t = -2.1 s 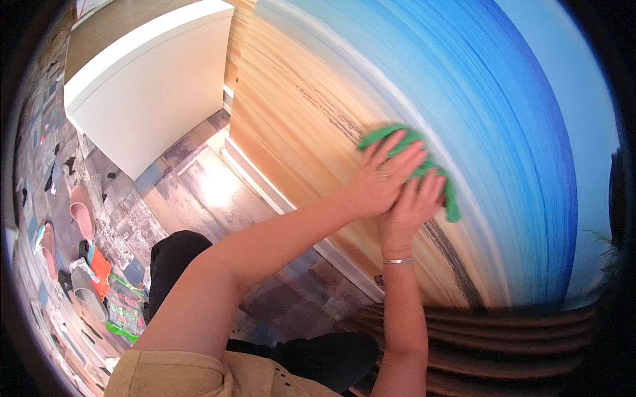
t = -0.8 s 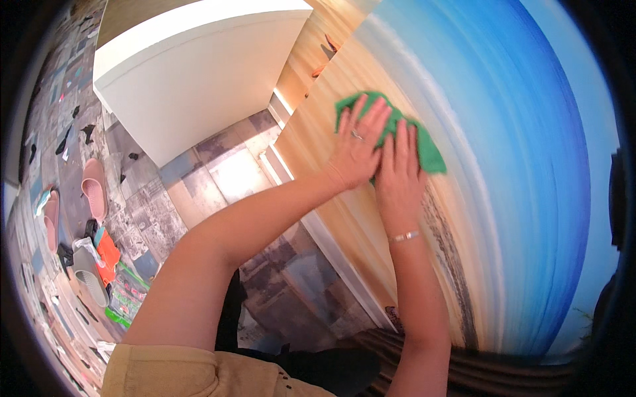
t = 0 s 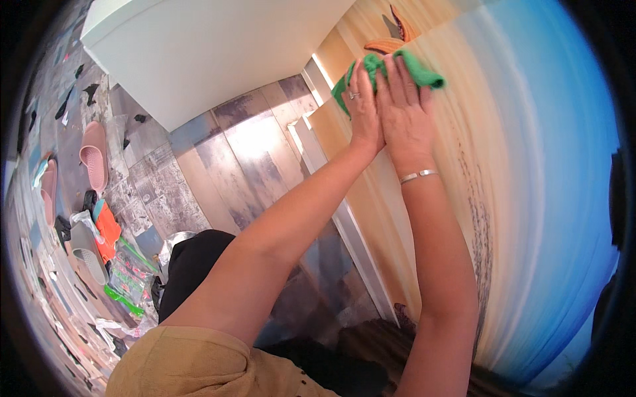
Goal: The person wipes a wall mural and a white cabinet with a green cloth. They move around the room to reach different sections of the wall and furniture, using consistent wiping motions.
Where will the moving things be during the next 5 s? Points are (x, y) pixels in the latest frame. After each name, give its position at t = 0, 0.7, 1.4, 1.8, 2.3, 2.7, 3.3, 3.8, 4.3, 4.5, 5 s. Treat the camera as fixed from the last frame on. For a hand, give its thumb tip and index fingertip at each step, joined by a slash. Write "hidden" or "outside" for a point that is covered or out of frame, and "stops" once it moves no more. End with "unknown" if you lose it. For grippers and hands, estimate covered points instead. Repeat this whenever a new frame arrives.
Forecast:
green cloth: (383, 75) (373, 111) (396, 183) (448, 182) (465, 222) (443, 234) (443, 269) (436, 289) (462, 318) (468, 327) (456, 330)
left hand: (392, 96)/(362, 65) (371, 125)/(345, 98) (391, 186)/(380, 155) (437, 195)/(449, 167) (445, 230)/(473, 218) (430, 241)/(457, 234) (429, 270)/(456, 272) (421, 288)/(444, 292) (448, 316)/(468, 325) (451, 333)/(469, 341) (436, 335)/(454, 342)
right hand: (387, 102)/(384, 77) (366, 134)/(365, 108) (388, 196)/(391, 178) (431, 202)/(440, 189) (435, 239)/(449, 227) (421, 251)/(433, 239) (423, 278)/(436, 271) (422, 295)/(434, 293) (451, 318)/(461, 323) (454, 324)/(463, 332) (444, 329)/(454, 338)

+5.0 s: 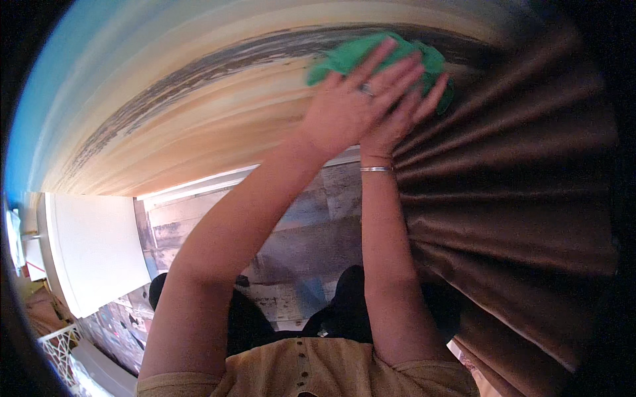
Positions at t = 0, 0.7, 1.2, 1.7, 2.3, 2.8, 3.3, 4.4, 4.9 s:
green cloth: (383, 65) (382, 122) (355, 96) (290, 100) (249, 119) (277, 132) (300, 108) (200, 158) (193, 152)
left hand: (378, 109)/(410, 76) (362, 150)/(383, 136) (350, 132)/(377, 109) (297, 131)/(316, 104) (260, 144)/(271, 117) (276, 156)/(294, 139) (292, 139)/(312, 120) (213, 162)/(191, 168) (207, 160)/(183, 153)
right hand: (374, 88)/(410, 71) (364, 124)/(387, 114) (347, 116)/(370, 101) (311, 118)/(340, 96) (250, 142)/(279, 116) (276, 144)/(289, 132) (306, 132)/(305, 120) (207, 168)/(192, 165) (205, 163)/(191, 161)

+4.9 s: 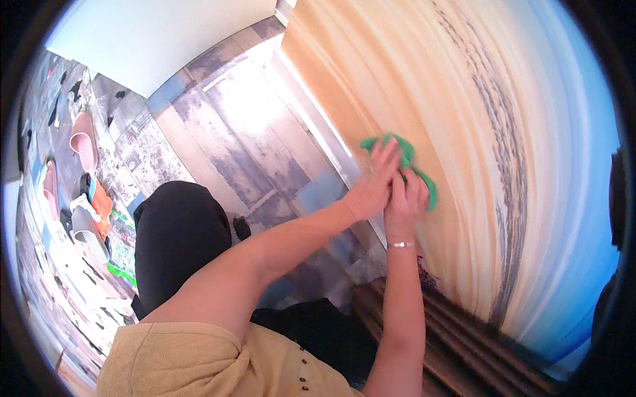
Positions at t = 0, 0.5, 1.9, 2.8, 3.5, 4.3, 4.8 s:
green cloth: (402, 164) (432, 122) (285, 75) (322, 151) (346, 173) (343, 170) (369, 219)
left hand: (394, 178)/(398, 149) (430, 146)/(447, 114) (298, 73)/(293, 65) (330, 142)/(326, 134) (346, 185)/(353, 169) (349, 169)/(349, 165) (368, 211)/(372, 214)
right hand: (394, 181)/(396, 168) (418, 148)/(425, 137) (304, 98)/(304, 88) (335, 167)/(340, 155) (347, 192)/(348, 191) (349, 183)/(348, 185) (379, 231)/(376, 228)

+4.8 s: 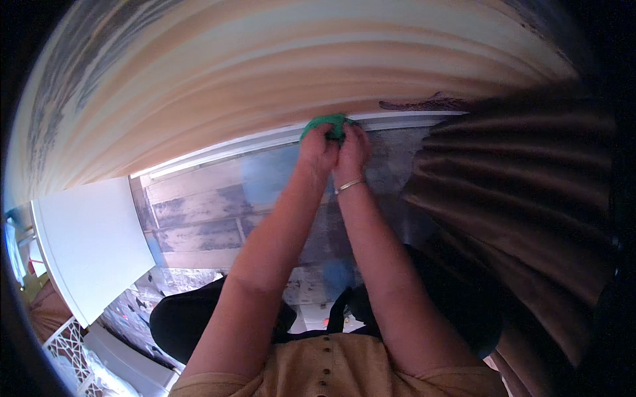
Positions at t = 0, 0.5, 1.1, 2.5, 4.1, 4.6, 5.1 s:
green cloth: (330, 127) (403, 117) (234, 159) (53, 291) (67, 283) (70, 291) (65, 275)
left hand: (324, 121)/(332, 117) (401, 140)/(399, 129) (224, 159)/(229, 158) (66, 311)/(67, 315) (67, 282)/(66, 280) (71, 295)/(74, 294) (64, 276)/(67, 275)
right hand: (346, 124)/(343, 125) (424, 117)/(411, 109) (245, 146)/(243, 150) (41, 266)/(38, 257) (61, 272)/(58, 272) (68, 287)/(66, 288) (59, 266)/(58, 268)

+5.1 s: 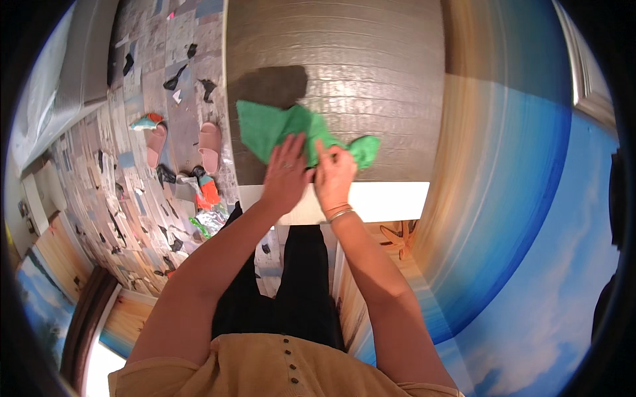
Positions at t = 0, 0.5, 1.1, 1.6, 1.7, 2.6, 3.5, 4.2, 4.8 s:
green cloth: (301, 134) (391, 96) (380, 79) (281, 63) (296, 41) outside (266, 18) outside outside
left hand: (309, 172)/(304, 153) (404, 129)/(400, 114) (392, 112)/(390, 97) (286, 88)/(279, 82) (295, 58)/(290, 53) (401, 19)/(398, 12) (260, 50)/(253, 33) outside outside
right hand: (323, 162)/(319, 143) (410, 131)/(415, 119) (401, 117)/(411, 103) (294, 95)/(301, 76) (303, 67)/(308, 45) (409, 33)/(415, 19) (270, 35)/(264, 15) outside outside

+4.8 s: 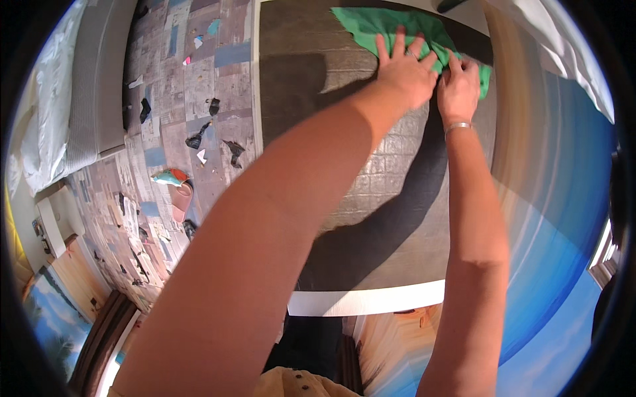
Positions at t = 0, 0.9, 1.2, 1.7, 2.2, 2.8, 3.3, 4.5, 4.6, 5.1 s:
green cloth: (412, 42) (295, 71) (298, 147) (293, 139) (294, 205) (306, 234) (308, 230) (274, 187) (275, 204) (268, 234)
left hand: (430, 74)/(428, 53) (294, 96)/(279, 82) (298, 186)/(290, 161) (302, 180)/(311, 169) (307, 226)/(308, 211) (314, 249)/(312, 240) (316, 248)/(314, 241) (269, 219)/(264, 199) (272, 239)/(267, 220) (268, 260)/(263, 243)
right hand: (445, 71)/(443, 52) (286, 93)/(267, 75) (282, 175)/(273, 154) (290, 182)/(291, 163) (292, 224)/(298, 214) (300, 273)/(302, 258) (300, 271)/(298, 255) (270, 215)/(267, 192) (270, 232)/(270, 210) (271, 254)/(265, 235)

